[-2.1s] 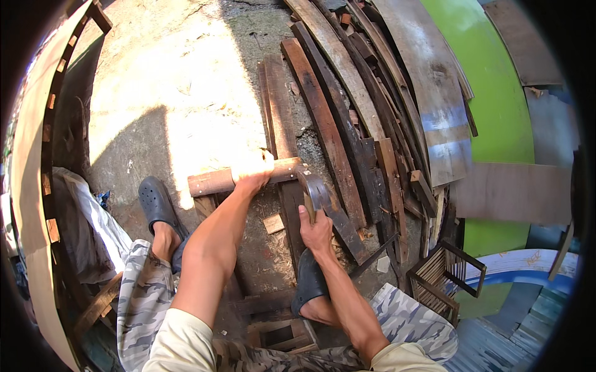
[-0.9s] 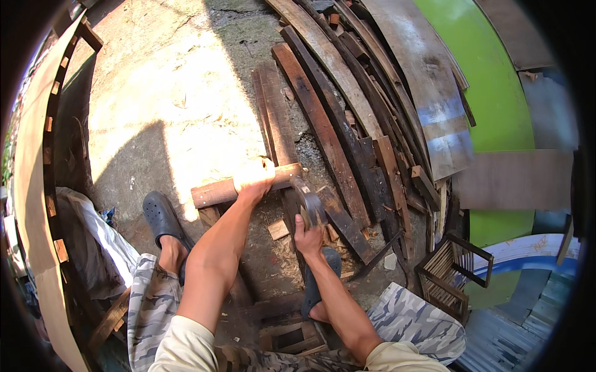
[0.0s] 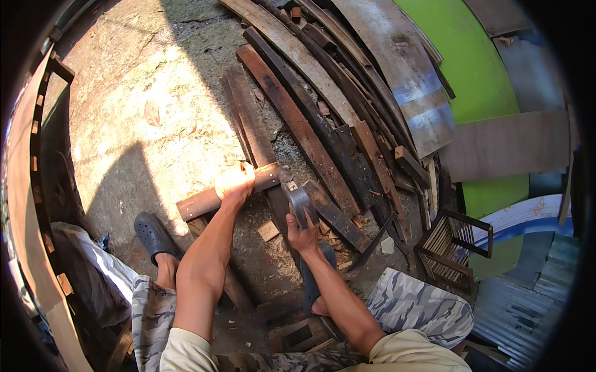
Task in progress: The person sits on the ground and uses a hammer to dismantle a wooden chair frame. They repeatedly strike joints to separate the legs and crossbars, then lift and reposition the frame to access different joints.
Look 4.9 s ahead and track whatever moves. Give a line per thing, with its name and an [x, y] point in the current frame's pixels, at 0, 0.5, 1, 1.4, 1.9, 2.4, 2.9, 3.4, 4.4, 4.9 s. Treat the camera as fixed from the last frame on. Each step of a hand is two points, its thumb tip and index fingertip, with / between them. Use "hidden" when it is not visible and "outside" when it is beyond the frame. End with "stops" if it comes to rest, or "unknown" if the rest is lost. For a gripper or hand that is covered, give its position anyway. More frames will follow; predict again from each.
claw hammer with wooden handle: [299, 206] [303, 243] [286, 261] [267, 280] [281, 276] [282, 280] [275, 279] [266, 278] stops
left hand: [249, 172]/[242, 174] [272, 202]/[275, 176] [250, 269]/[241, 268] [236, 295]/[231, 294] [236, 280]/[239, 278] [241, 278]/[242, 277] [256, 273]/[252, 273] [266, 282]/[257, 279] [257, 286]/[245, 283] [268, 296]/[246, 285]
right hand: [286, 217]/[291, 206] [296, 253]/[292, 267] [272, 270]/[275, 275] [256, 281]/[257, 282] [273, 288]/[272, 290] [281, 292]/[281, 288] [274, 291]/[277, 296] [302, 290]/[301, 271] [318, 289]/[307, 273] [326, 291]/[315, 273]

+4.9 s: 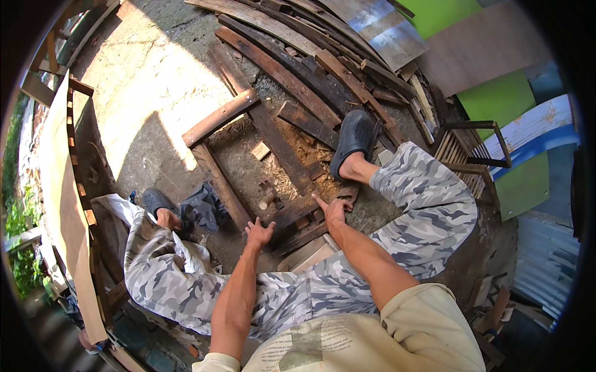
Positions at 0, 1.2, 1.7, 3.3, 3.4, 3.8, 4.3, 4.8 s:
claw hammer with wooden handle: [266, 199] [266, 204] [269, 190] hidden hidden hidden [336, 194] hidden
wooden chair side frame: [256, 169] [256, 169] [256, 169] [256, 169] [256, 169] [249, 166] [248, 163] [209, 113]
left hand: [275, 223]/[256, 218] [280, 232]/[247, 236] [284, 229]/[251, 232] [252, 211]/[233, 220] [249, 209]/[231, 218] [232, 174]/[208, 183] [229, 177]/[206, 182] [186, 142]/[144, 141]
right hand: [334, 215]/[321, 197] [258, 202]/[264, 207] [271, 204]/[276, 203] [314, 170]/[323, 167] [312, 169]/[321, 164] [271, 145]/[291, 126] [270, 140]/[286, 117] [247, 85]/[269, 52]

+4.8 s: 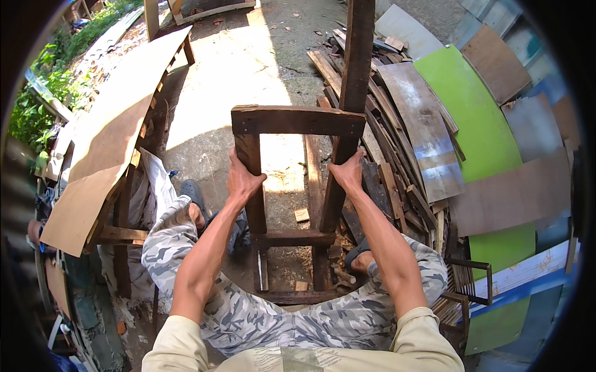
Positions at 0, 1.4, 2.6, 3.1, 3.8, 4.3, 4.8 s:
wooden chair side frame: [298, 167] [296, 147] [290, 141] [292, 147] [297, 158] [299, 159] [294, 143]
left hand: [264, 174]/[233, 148] [259, 161]/[224, 141] [209, 130]/[224, 134] [195, 95]/[218, 103] [280, 92]/[264, 77] [263, 101]/[244, 111] [269, 97]/[242, 118]
right hand: [331, 164]/[357, 149] [330, 150]/[355, 134] [380, 116]/[370, 104] [378, 96]/[366, 98] [392, 125]/[375, 110] [389, 116]/[370, 110] [378, 97]/[365, 109]

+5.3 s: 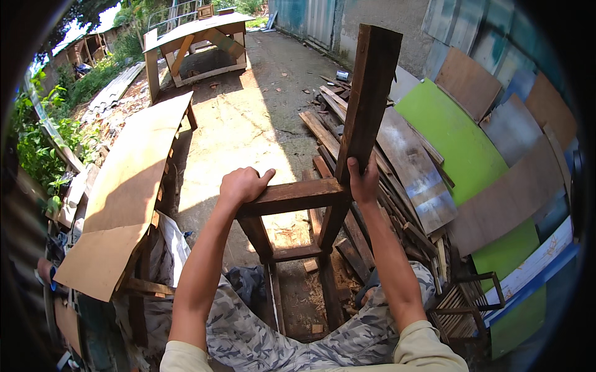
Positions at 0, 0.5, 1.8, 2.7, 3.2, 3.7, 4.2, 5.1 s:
wooden chair side frame: [303, 206] [303, 205] [310, 206] [295, 207] [298, 203] [294, 203] [283, 202] [296, 202]
left hand: [273, 172]/[251, 187] [272, 172]/[249, 186] [266, 174]/[252, 179] [234, 209]/[225, 200] [237, 201]/[230, 195] [231, 200]/[224, 196] [235, 203]/[224, 199] [259, 206]/[244, 203]
right hand: [349, 155]/[355, 155] [367, 130]/[376, 118] [388, 92]/[379, 78] [340, 169]/[341, 164] [346, 162]/[342, 154] [345, 169]/[335, 170] [335, 226]/[332, 220] [343, 219]/[342, 217]

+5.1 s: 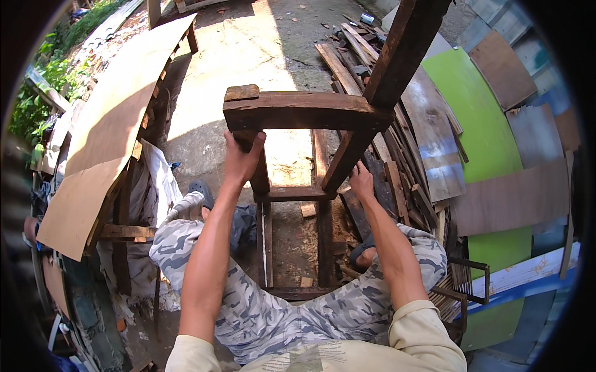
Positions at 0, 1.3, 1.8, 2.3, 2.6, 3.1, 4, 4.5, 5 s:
wooden chair side frame: [307, 135] [315, 140] [324, 147] [339, 165] [336, 161] [334, 166] [293, 170] [285, 169] [284, 155]
left hand: [261, 134]/[243, 129] [251, 145]/[239, 135] [248, 128]/[252, 130] [275, 117]/[278, 131] [294, 151]/[278, 146] [302, 236]/[290, 205] [217, 190]/[219, 168] [204, 181]/[208, 165] [202, 162]/[199, 145]
right hand: [354, 164]/[353, 162] [387, 114]/[378, 107] [393, 128]/[381, 123] [412, 156]/[393, 153] [397, 136]/[388, 137] [397, 127]/[389, 138] [334, 156]/[331, 168] [356, 155]/[345, 172] [392, 151]/[384, 161]

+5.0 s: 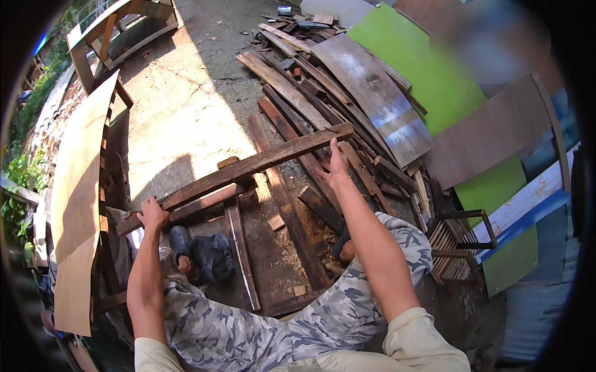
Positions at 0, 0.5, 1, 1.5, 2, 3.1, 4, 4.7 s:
claw hammer with wooden handle: [333, 268] [333, 268] [335, 273] [326, 212] [315, 205] [323, 203] [374, 168] [379, 190]
wooden chair side frame: [228, 182] [232, 179] [236, 186] [240, 201] [248, 205] [250, 204] [242, 217] [248, 228]
left hand: [162, 214]/[155, 199] [217, 192]/[201, 171] [229, 201]/[219, 173] [235, 215]/[230, 181] [238, 224]/[233, 189] [235, 224]/[233, 189] [244, 235]/[238, 198] [235, 231]/[221, 244]
right hand: [334, 138]/[333, 149] [335, 211]/[344, 208] [332, 280]/[332, 278] [349, 234]/[347, 205] [337, 226]/[320, 205] [335, 220]/[325, 200] [365, 172]/[378, 180] [363, 188]/[367, 194]

